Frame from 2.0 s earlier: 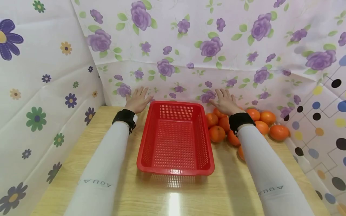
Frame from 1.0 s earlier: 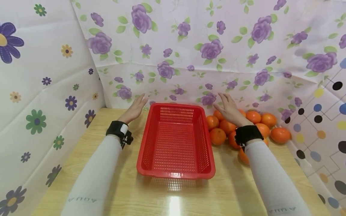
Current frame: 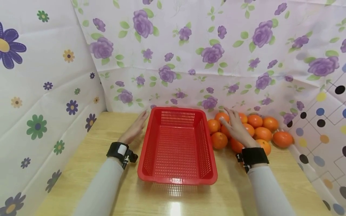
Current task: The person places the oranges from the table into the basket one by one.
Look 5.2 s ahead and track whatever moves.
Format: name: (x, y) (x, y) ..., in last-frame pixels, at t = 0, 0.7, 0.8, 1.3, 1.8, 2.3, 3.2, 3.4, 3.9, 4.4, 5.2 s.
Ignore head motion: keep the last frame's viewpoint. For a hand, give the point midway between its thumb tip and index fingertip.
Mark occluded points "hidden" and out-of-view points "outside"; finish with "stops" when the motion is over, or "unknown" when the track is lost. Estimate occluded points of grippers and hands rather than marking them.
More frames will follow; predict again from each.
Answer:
orange: (220, 141) (220, 141) (220, 141) (220, 141) (220, 141) (216, 140) (216, 139) (217, 138) (219, 135) (222, 132) (209, 113)
left hand: (145, 112) (149, 114) (149, 115) (151, 119) stops
right hand: (219, 112) (214, 125) (214, 127) (212, 132) (212, 136) (211, 138) (211, 138) (211, 136) (213, 134) (216, 130) (203, 110)

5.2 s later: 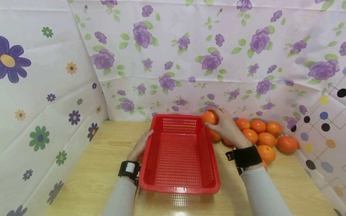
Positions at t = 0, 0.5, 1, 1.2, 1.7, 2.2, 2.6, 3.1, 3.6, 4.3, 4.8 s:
orange: (210, 119) (196, 114) (183, 115) (179, 118) (173, 121) (168, 125) (167, 128) (166, 133) stops
right hand: (204, 116) (191, 112) (178, 113) (175, 116) (168, 120) (164, 124) (162, 126) (162, 132) stops

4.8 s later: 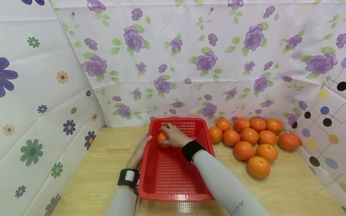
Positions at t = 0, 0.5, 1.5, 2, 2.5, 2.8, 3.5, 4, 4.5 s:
right hand: (158, 136) (158, 132) (167, 119) (182, 110) (205, 112) (220, 117) (253, 126) (252, 141) (245, 155)

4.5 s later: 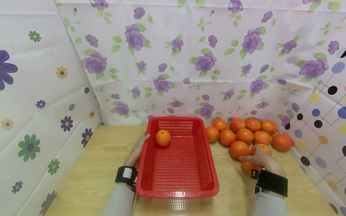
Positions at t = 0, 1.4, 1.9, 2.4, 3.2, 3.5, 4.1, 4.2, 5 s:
orange: (252, 166) hidden hidden (242, 143) (223, 133) (217, 124) (202, 118) (198, 117) (178, 125)

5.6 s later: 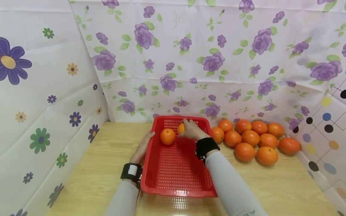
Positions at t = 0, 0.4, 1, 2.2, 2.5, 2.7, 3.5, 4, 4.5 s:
right hand: (177, 128) (178, 130) (179, 132) (178, 131) (178, 131) (178, 129) (179, 122) (188, 116) (202, 113)

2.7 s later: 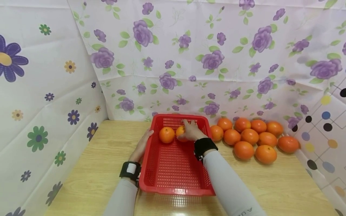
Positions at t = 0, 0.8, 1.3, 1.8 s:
right hand: (178, 128) (178, 120) (187, 115) (201, 111)

